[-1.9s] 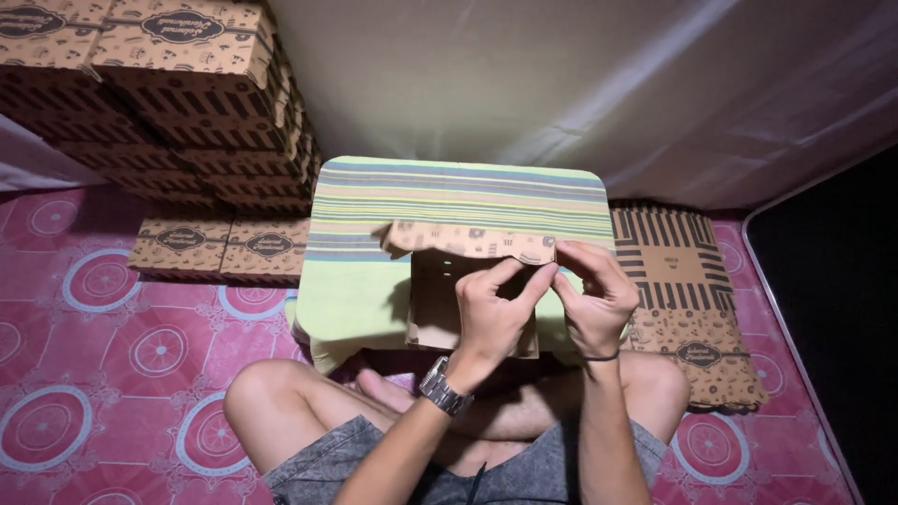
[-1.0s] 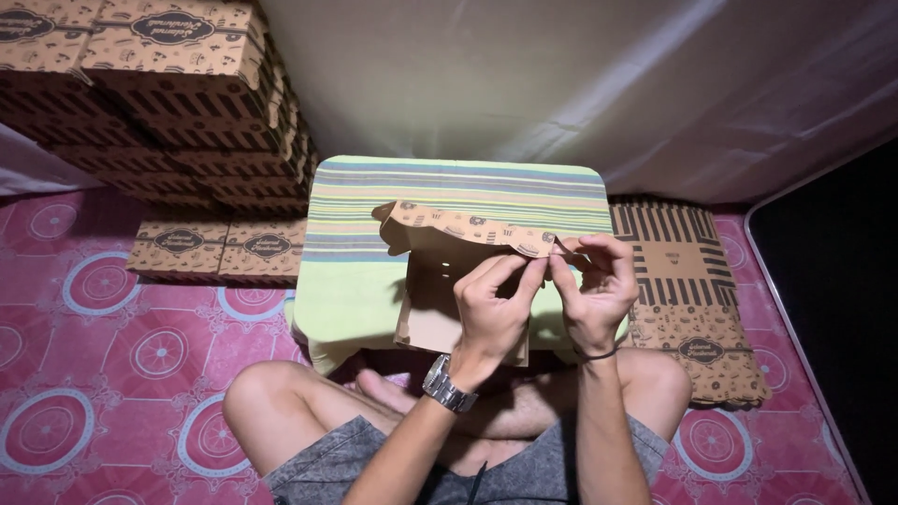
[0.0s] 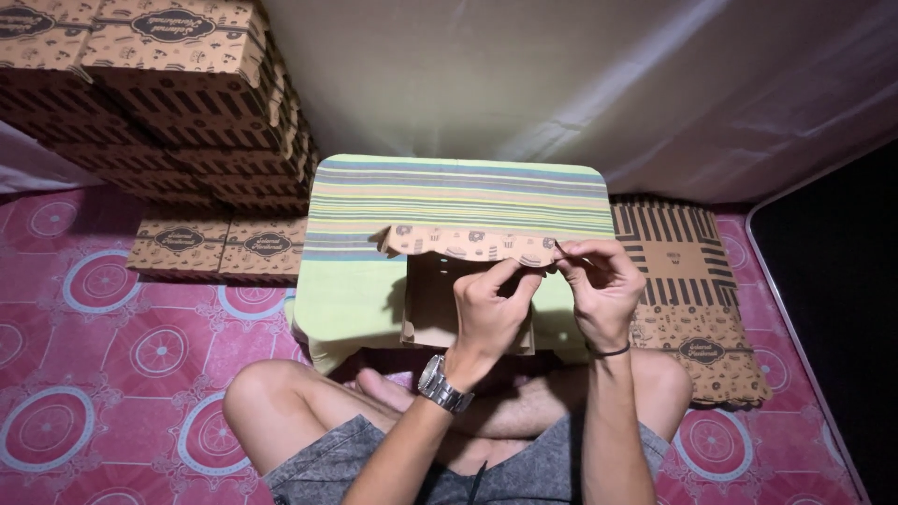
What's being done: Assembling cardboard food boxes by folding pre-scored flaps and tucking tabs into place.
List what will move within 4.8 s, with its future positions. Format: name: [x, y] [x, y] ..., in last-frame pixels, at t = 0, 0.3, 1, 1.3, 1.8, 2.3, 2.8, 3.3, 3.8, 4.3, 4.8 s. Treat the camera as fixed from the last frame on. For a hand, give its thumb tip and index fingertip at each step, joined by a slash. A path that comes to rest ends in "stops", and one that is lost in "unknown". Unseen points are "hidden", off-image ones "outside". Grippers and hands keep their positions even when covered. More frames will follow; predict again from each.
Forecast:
printed brown cardboard food box: [463, 281] [463, 278] [462, 273] [461, 277] [472, 276] [468, 276] [472, 272] [477, 274] [479, 270] [486, 270] [494, 268]
left hand: [536, 269]/[537, 264] [538, 262]/[541, 260] [533, 267]/[523, 260] [547, 267]/[540, 258] [563, 267]/[540, 256] [559, 255]/[541, 259] [559, 255]/[557, 257] [436, 262]/[401, 253] [414, 238]/[406, 212] [429, 251]/[418, 224] [430, 261]/[431, 240]
right hand: [559, 257]/[573, 252] [553, 258]/[559, 251] [538, 263]/[555, 251] [552, 259]/[559, 253] [570, 264]/[562, 253] [550, 268]/[561, 234] [540, 260]/[569, 230] [569, 232]/[575, 223] [569, 224]/[571, 213] [576, 228]/[583, 198] [432, 275]/[454, 259]

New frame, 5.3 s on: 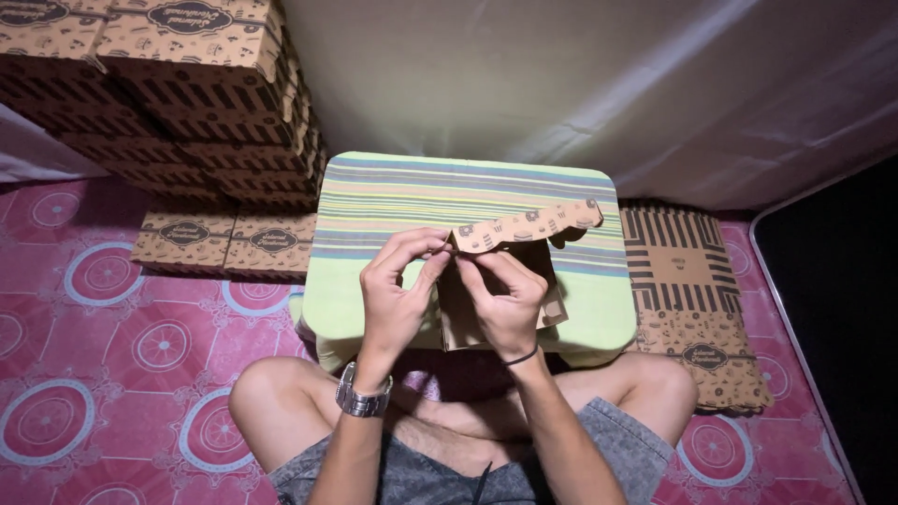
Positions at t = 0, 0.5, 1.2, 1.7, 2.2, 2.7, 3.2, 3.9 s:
left hand: [448, 251]/[448, 245] [442, 252]/[444, 248] [443, 259]/[447, 256] [446, 261]/[447, 253] [457, 267]/[451, 254] [447, 248]/[443, 251] [430, 236]/[425, 222] [423, 229]/[432, 208]
right hand: [461, 259]/[460, 258] [453, 266]/[452, 260] [453, 264]/[454, 258] [456, 268]/[459, 261] [459, 261]/[457, 256] [506, 262]/[501, 252] [582, 236]/[593, 226] [574, 234]/[588, 215]

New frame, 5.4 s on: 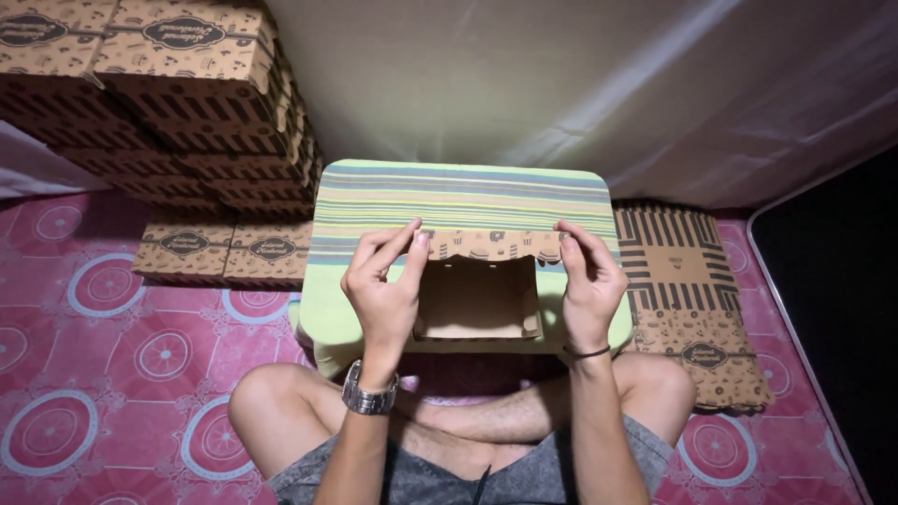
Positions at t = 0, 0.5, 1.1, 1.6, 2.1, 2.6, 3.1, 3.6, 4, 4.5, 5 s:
left hand: [423, 238]/[416, 217] [424, 284]/[427, 266] [434, 329]/[430, 300] [435, 336]/[427, 307] [438, 331]/[442, 322] [483, 322]/[486, 318] [463, 306]/[459, 297] [426, 285]/[414, 247] [429, 243]/[420, 226] stops
right hand: [566, 240]/[562, 224] [558, 287]/[553, 263] [542, 327]/[541, 308] [535, 327]/[532, 312] [527, 328]/[526, 308] [500, 320]/[499, 311] [528, 305]/[526, 291] [536, 288]/[532, 262] [534, 238]/[534, 213] [536, 238]/[530, 223] [529, 237]/[525, 227]

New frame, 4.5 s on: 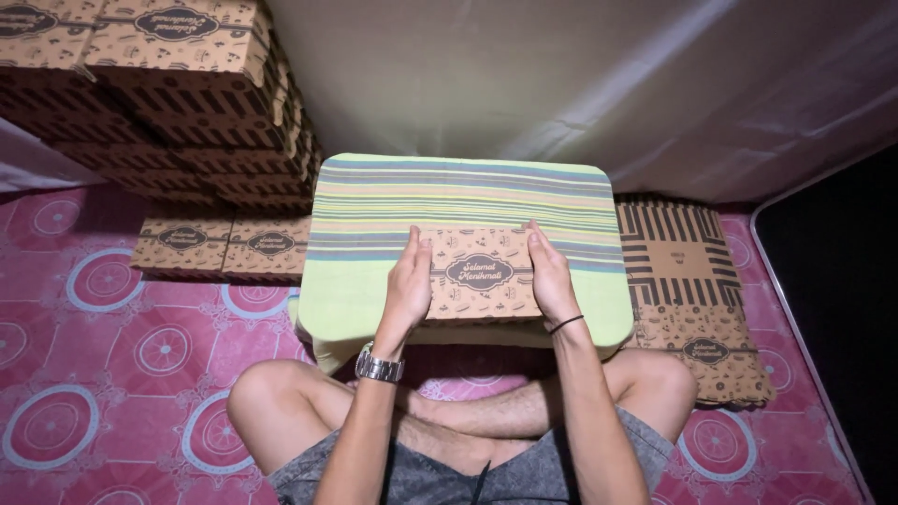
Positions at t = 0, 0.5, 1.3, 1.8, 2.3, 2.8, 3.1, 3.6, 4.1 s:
printed brown cardboard food box: [478, 275] [477, 276] [478, 278] [475, 279] [479, 273] [477, 277] [475, 276] [468, 277] [245, 275]
left hand: [425, 243]/[417, 229] [423, 241]/[413, 230] [417, 242]/[415, 230] [416, 242]/[413, 231] [436, 230]/[439, 208] [457, 230]/[459, 234] [409, 230]/[404, 219] [441, 339]/[402, 292] [232, 324]/[176, 310]
right hand: [533, 238]/[528, 223] [527, 237]/[523, 226] [528, 239]/[523, 226] [529, 240]/[520, 226] [518, 220]/[508, 217] [503, 231]/[500, 230] [541, 240]/[533, 223] [532, 304]/[541, 266] [496, 303]/[494, 281]

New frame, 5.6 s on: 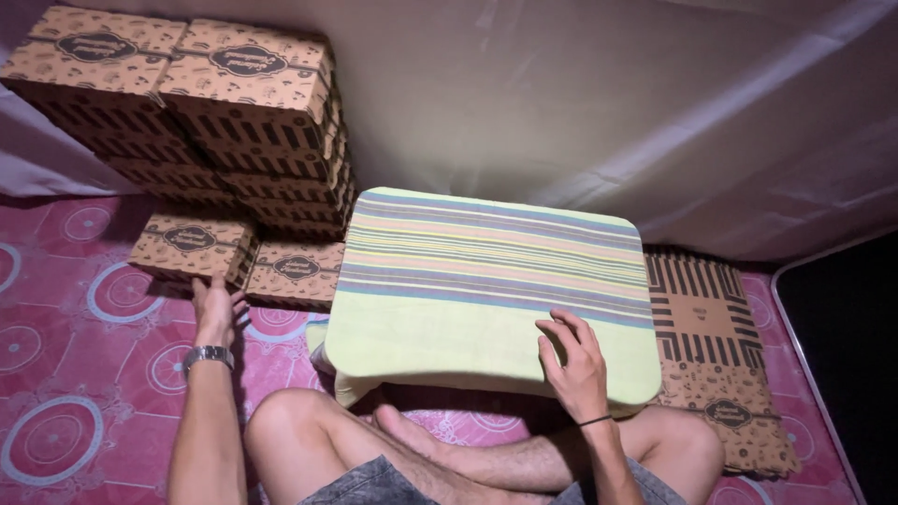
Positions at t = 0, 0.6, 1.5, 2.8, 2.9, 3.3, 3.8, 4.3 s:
flat die-cut cardboard box blank: [716, 352] [716, 352] [716, 352] [712, 355] [714, 356] [745, 333] [745, 301] [591, 316]
left hand: [213, 275]/[195, 280] [413, 307]/[413, 276] [522, 349]/[513, 301] [514, 350]/[507, 298] [515, 349]/[507, 297] [514, 349]/[507, 298] [506, 327]/[493, 280] [469, 293]/[440, 249]
right hand: [541, 343]/[540, 325] [546, 333]/[540, 318] [705, 366]/[709, 345] [690, 416]/[690, 397] [695, 412]/[698, 398] [809, 409]/[811, 397] [856, 388]/[866, 372] [697, 330]/[698, 316]

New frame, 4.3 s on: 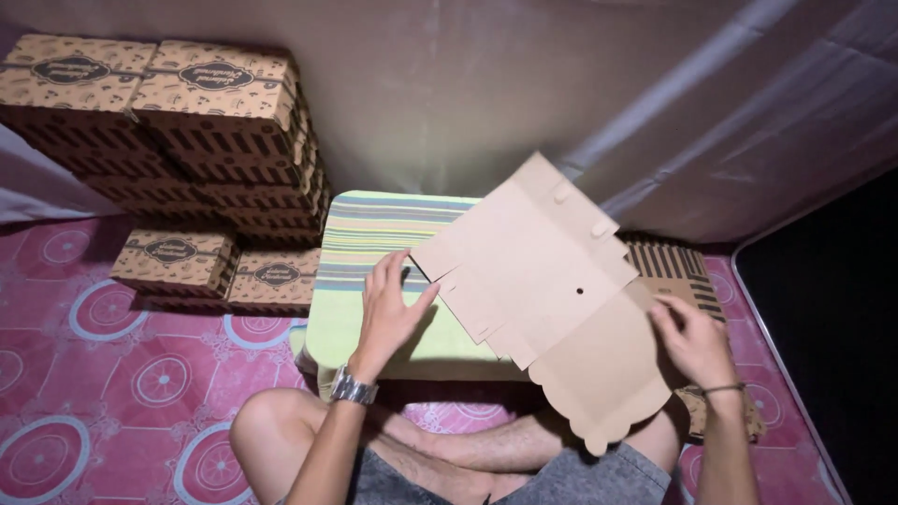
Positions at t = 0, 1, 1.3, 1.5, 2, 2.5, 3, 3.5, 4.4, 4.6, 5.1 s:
flat die-cut cardboard box blank: [554, 302] [436, 264] [449, 298] [457, 298] [453, 300] [452, 278] stops
left hand: [437, 287]/[408, 247] [366, 383]/[355, 365] [488, 485]/[495, 450] [441, 453]/[446, 401] [440, 428]/[449, 418] [434, 373]/[449, 355] [457, 330]/[453, 304] [456, 350]/[458, 330] [467, 333]/[466, 331] [483, 334]/[482, 335] [473, 336]/[482, 339]
right hand: [655, 309]/[657, 297] [609, 285]/[610, 260] [544, 337]/[540, 307] [552, 343]/[555, 312] [537, 315]/[538, 285] [561, 327]/[537, 320] [498, 363]/[483, 338] [490, 357]/[482, 333] [505, 332]/[492, 330] [502, 332]/[492, 333] [512, 334]/[502, 335]

